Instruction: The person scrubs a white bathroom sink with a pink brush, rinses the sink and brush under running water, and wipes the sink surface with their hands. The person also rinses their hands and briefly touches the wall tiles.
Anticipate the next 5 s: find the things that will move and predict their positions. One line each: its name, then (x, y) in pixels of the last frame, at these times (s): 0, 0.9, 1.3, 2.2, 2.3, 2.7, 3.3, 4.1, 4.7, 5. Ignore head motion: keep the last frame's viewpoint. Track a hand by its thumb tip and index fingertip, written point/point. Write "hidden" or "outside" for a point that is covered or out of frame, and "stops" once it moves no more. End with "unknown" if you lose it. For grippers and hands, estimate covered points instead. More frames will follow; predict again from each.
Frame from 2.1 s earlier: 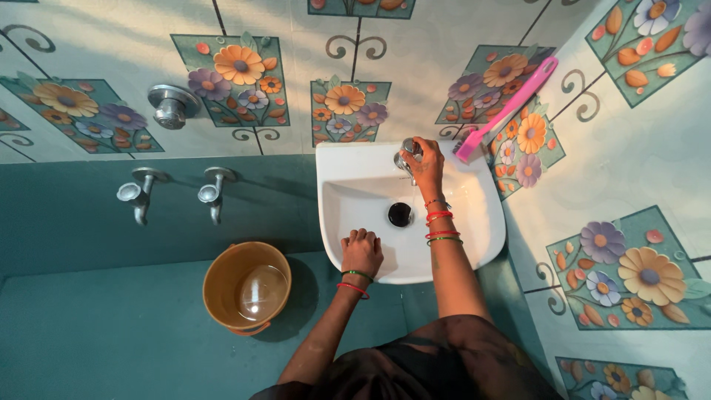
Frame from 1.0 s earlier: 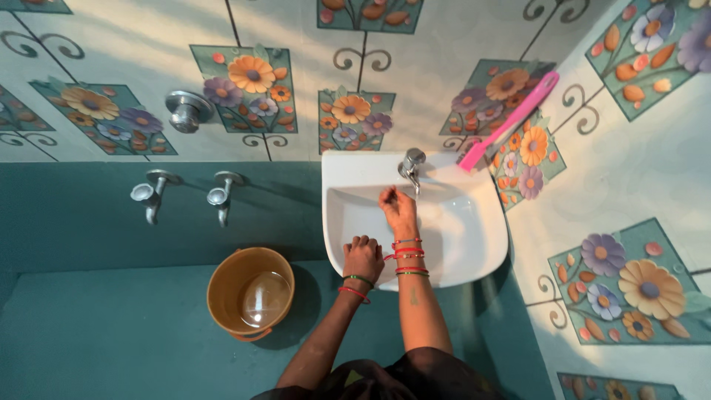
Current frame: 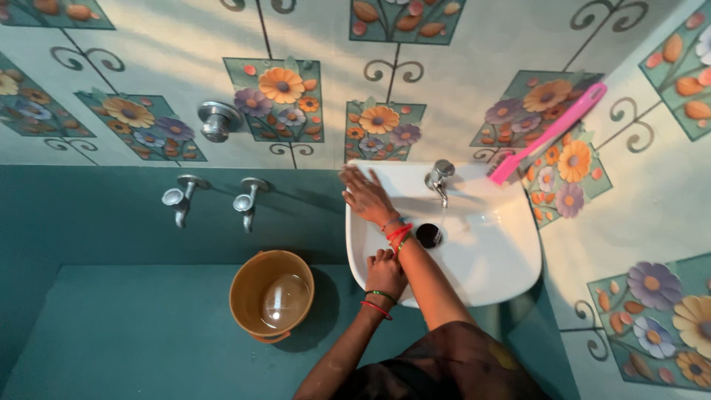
left hand: (404, 268)/(398, 263) (405, 265)/(400, 268) (405, 266)/(401, 269) (404, 265)/(399, 269) (403, 265)/(399, 269) (403, 265)/(399, 269) (405, 262)/(401, 262) (347, 235)/(343, 230) (386, 254)/(387, 248) (387, 256)/(387, 251)
right hand: (345, 193)/(346, 170) (456, 201)/(451, 188) (454, 202)/(462, 183) (461, 221)/(463, 220) (456, 217)/(447, 216) (449, 215)/(447, 217) (444, 210)/(441, 211) (368, 291)/(371, 274) (450, 214)/(442, 220) (445, 210)/(444, 212)

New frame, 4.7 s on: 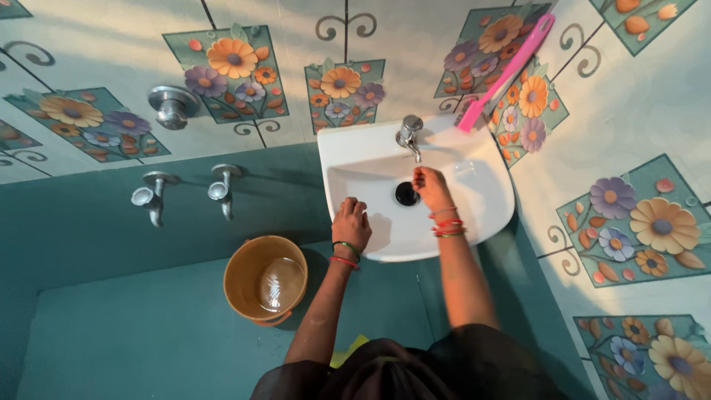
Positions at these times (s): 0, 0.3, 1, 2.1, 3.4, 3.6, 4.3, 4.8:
right hand: (420, 167)/(414, 174) (415, 164)/(414, 166) (410, 162)/(402, 163) (422, 162)/(420, 164) (428, 170)/(423, 170) (424, 165)/(421, 168) (418, 167)/(414, 170) (417, 165)/(413, 167)

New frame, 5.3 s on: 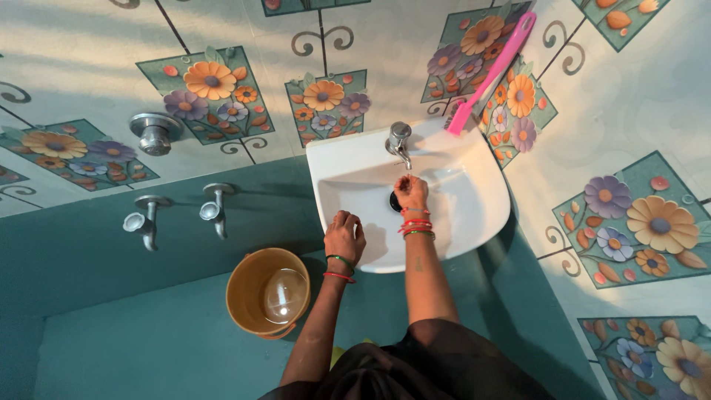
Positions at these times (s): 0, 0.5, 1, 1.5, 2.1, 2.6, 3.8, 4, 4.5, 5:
left hand: (358, 226)/(357, 223) (356, 224)/(355, 222) (356, 223)/(354, 221) (368, 193)/(368, 196) (439, 153)/(453, 162) (392, 170)/(402, 168) (486, 185)/(488, 180) (457, 212)/(463, 207) (353, 182)/(351, 178) (381, 152)/(372, 132)
right hand: (409, 167)/(407, 168) (418, 169)/(418, 170) (418, 171)/(415, 169) (412, 175)/(411, 175) (462, 174)/(455, 168) (422, 173)/(418, 167) (475, 178)/(468, 172) (484, 209)/(484, 201) (456, 169)/(481, 147) (453, 142)/(469, 123)

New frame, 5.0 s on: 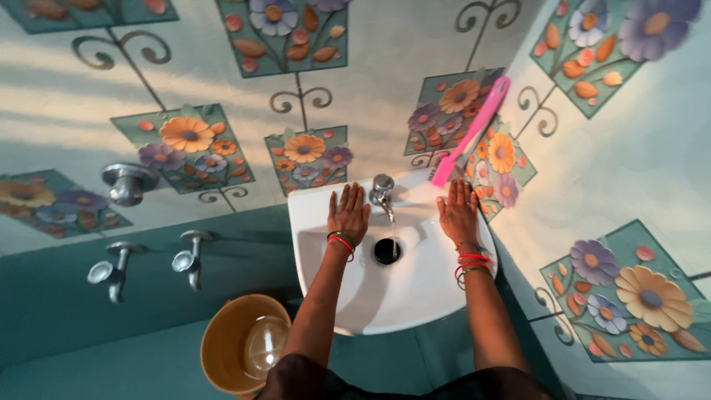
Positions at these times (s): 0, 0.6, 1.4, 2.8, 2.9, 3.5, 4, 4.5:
left hand: (367, 206)/(359, 187) (302, 205)/(285, 201) (335, 245)/(330, 239) (318, 216)/(317, 211) (313, 225)/(304, 209) (301, 214)/(302, 203) (316, 290)/(325, 280) (432, 313)/(442, 316)
right hand: (439, 199)/(454, 181) (437, 200)/(451, 180) (389, 219)/(385, 219) (431, 263)/(427, 262) (429, 262)/(425, 262) (426, 267)/(423, 263) (424, 269)/(421, 264) (434, 273)/(431, 268)

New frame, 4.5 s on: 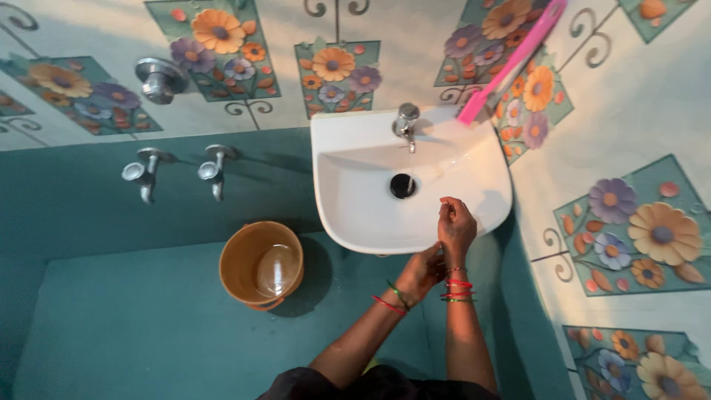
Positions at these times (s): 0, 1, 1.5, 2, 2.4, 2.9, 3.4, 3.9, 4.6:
left hand: (436, 242)/(446, 248) (408, 164)/(410, 165) (344, 147)/(356, 153) (320, 124)/(309, 113) (310, 121)/(304, 134) (314, 163)/(321, 163) (354, 234)/(351, 230) (466, 272)/(474, 273) (407, 154)/(415, 153)
right hand: (445, 205)/(442, 201) (447, 203)/(444, 200) (447, 205)/(443, 200) (449, 205)/(445, 201) (447, 202)/(444, 199) (447, 204)/(444, 201) (443, 206)/(440, 203) (470, 198)/(465, 195) (474, 199)/(473, 198)

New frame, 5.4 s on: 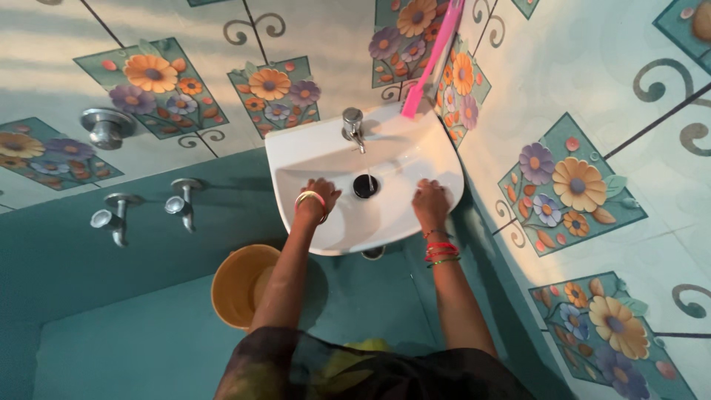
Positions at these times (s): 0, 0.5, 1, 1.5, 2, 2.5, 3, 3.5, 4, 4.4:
left hand: (339, 195)/(332, 196) (323, 224)/(317, 220) (322, 221)/(316, 221) (322, 220)/(313, 221) (317, 220)/(307, 224) (317, 221)/(307, 227) (317, 219)/(308, 224) (320, 213)/(311, 218) stops
right hand: (420, 189)/(420, 188) (365, 157)/(364, 159) (371, 153)/(370, 153) (438, 214)/(436, 210) (398, 234)/(401, 227) (442, 203)/(452, 195) (360, 230)/(364, 224) (322, 253)/(310, 253) (380, 167)/(373, 169) (374, 159)/(373, 161)

